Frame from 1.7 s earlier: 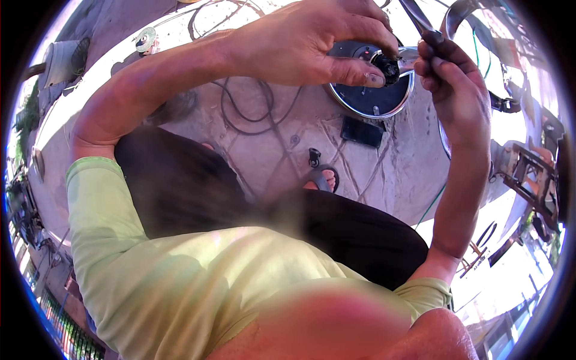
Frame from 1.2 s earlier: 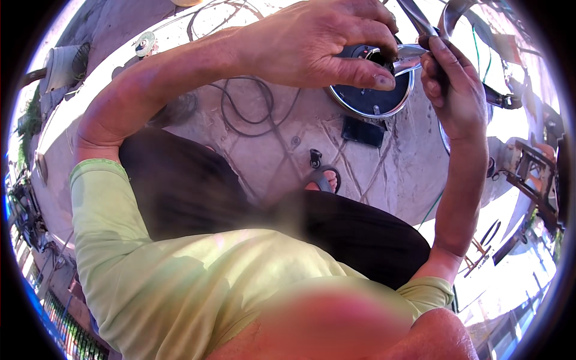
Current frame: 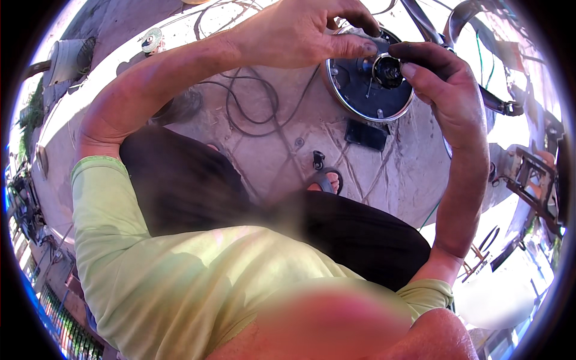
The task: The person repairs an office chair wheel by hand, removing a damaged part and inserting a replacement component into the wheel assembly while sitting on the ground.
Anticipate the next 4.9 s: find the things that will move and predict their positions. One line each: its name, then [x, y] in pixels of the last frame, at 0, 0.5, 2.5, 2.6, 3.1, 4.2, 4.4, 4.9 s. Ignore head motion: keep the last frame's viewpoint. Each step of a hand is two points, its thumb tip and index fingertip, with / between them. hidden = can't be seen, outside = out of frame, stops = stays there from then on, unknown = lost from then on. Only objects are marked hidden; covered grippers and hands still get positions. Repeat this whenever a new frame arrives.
black round caster wheel hub: [388, 71] [388, 71] [389, 72] [389, 72] [387, 68] [397, 79] stops
left hand: [369, 48]/[376, 32] [368, 48]/[377, 32] [372, 78]/[406, 55] [371, 75]/[406, 52] [352, 49]/[373, 22] outside outside [326, 3]/outside
right hand: [405, 68]/[393, 49] [407, 70]/[392, 50] [407, 71]/[394, 70] [406, 71]/[394, 70] [408, 70]/[395, 65] [447, 113]/[434, 101] [447, 82]/[432, 75] [404, 70]/[406, 59]

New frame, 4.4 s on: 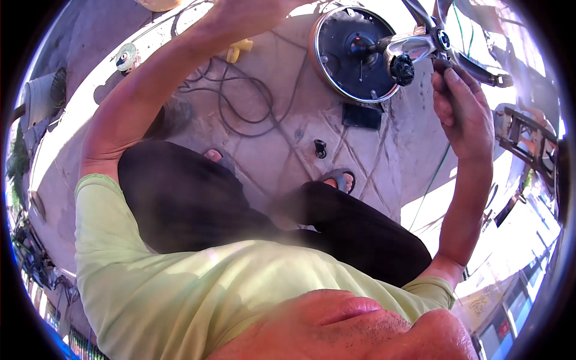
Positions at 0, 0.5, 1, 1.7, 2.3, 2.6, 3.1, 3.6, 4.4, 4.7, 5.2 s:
left hand: outside outside [335, 1]/outside [382, 80]/[420, 57] [386, 77]/[411, 58] [383, 72]/[415, 49] [388, 72]/[419, 52] [387, 72]/[421, 42] [383, 67]/[410, 38] stops
right hand: [450, 71]/[434, 63] [415, 66]/[413, 53] [409, 77]/[411, 57] [420, 70]/[408, 77] [415, 70]/[405, 73] [414, 69]/[404, 72] [415, 68]/[404, 71] [412, 66]/[400, 67] [414, 59]/[401, 65] [413, 57]/[403, 60] [418, 56]/[404, 59]

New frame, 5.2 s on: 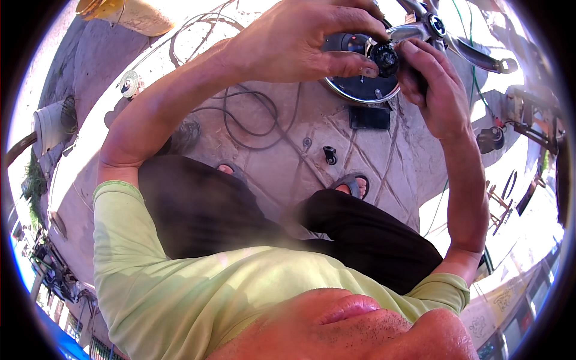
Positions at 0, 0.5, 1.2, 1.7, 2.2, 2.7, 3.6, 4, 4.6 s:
left hand: [364, 68]/[386, 33] [361, 68]/[392, 37] [363, 69]/[385, 35] [363, 67]/[381, 32] [365, 69]/[374, 36] [361, 66]/[379, 32] stops
right hand: [405, 49]/[392, 54] [400, 46]/[388, 53] [402, 62]/[393, 70] [399, 69]/[391, 70] [409, 66]/[396, 61] [407, 58]/[393, 59] [398, 69]/[397, 74] [398, 68]/[399, 76] [401, 70]/[403, 78]

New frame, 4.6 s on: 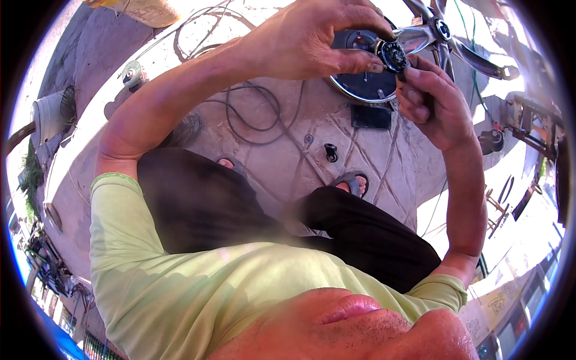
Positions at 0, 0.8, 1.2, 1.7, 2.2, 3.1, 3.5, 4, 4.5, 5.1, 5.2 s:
left hand: [372, 66]/[390, 33] [373, 68]/[391, 33] [367, 66]/[385, 31] [362, 60]/[378, 24] [355, 56]/[374, 24] [352, 53]/[368, 25] [350, 47]/[367, 23] [345, 40]/[358, 17] stops
right hand: [409, 70]/[411, 78] [420, 83]/[407, 73] [428, 82]/[413, 67] [441, 75]/[425, 66] [428, 81]/[416, 61] [441, 84]/[425, 57] [429, 96]/[411, 70] [439, 73]/[423, 64] [439, 82]/[421, 66] [431, 78]/[417, 63] [428, 76]/[419, 59]

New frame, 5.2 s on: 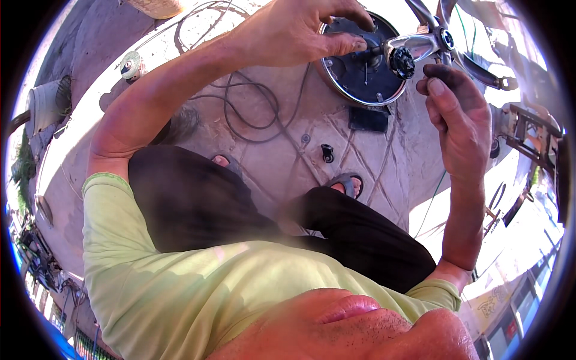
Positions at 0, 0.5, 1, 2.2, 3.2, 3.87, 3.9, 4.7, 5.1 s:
left hand: [356, 45]/[369, 23] [357, 47]/[373, 27] [356, 47]/[370, 28] [358, 51]/[372, 33] [340, 17]/[343, 9] [322, 14]/[324, 9] [321, 14]/[323, 9] [311, 21]/[316, 3] [303, 19]/[311, 1]
right hand: [435, 84]/[426, 67] [410, 87]/[411, 64] [410, 90]/[420, 74] [406, 86]/[418, 70] [312, 114]/[318, 110] [300, 105]/[304, 100] [300, 105]/[305, 101] [300, 108]/[305, 104] [301, 99]/[306, 96]

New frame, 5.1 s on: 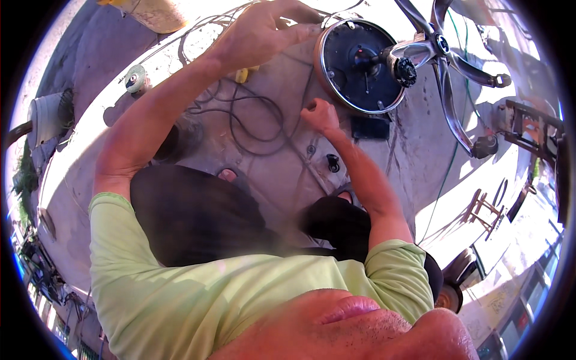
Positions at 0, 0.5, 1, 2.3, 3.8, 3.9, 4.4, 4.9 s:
left hand: [310, 33]/[315, 16] [325, 26]/[331, 23] [306, 5]/[327, 18] [316, 9]/[330, 15] [244, 51]/[260, 50] [250, 47]/[270, 45] [323, 14]/[327, 18] outside/[314, 3]
right hand: [303, 111]/[309, 108] [271, 58]/[271, 70] [279, 49]/[275, 69] [400, 119]/[407, 107] [400, 91]/[409, 74] [399, 91]/[409, 76] [405, 95]/[413, 84] [263, 95]/[268, 88]

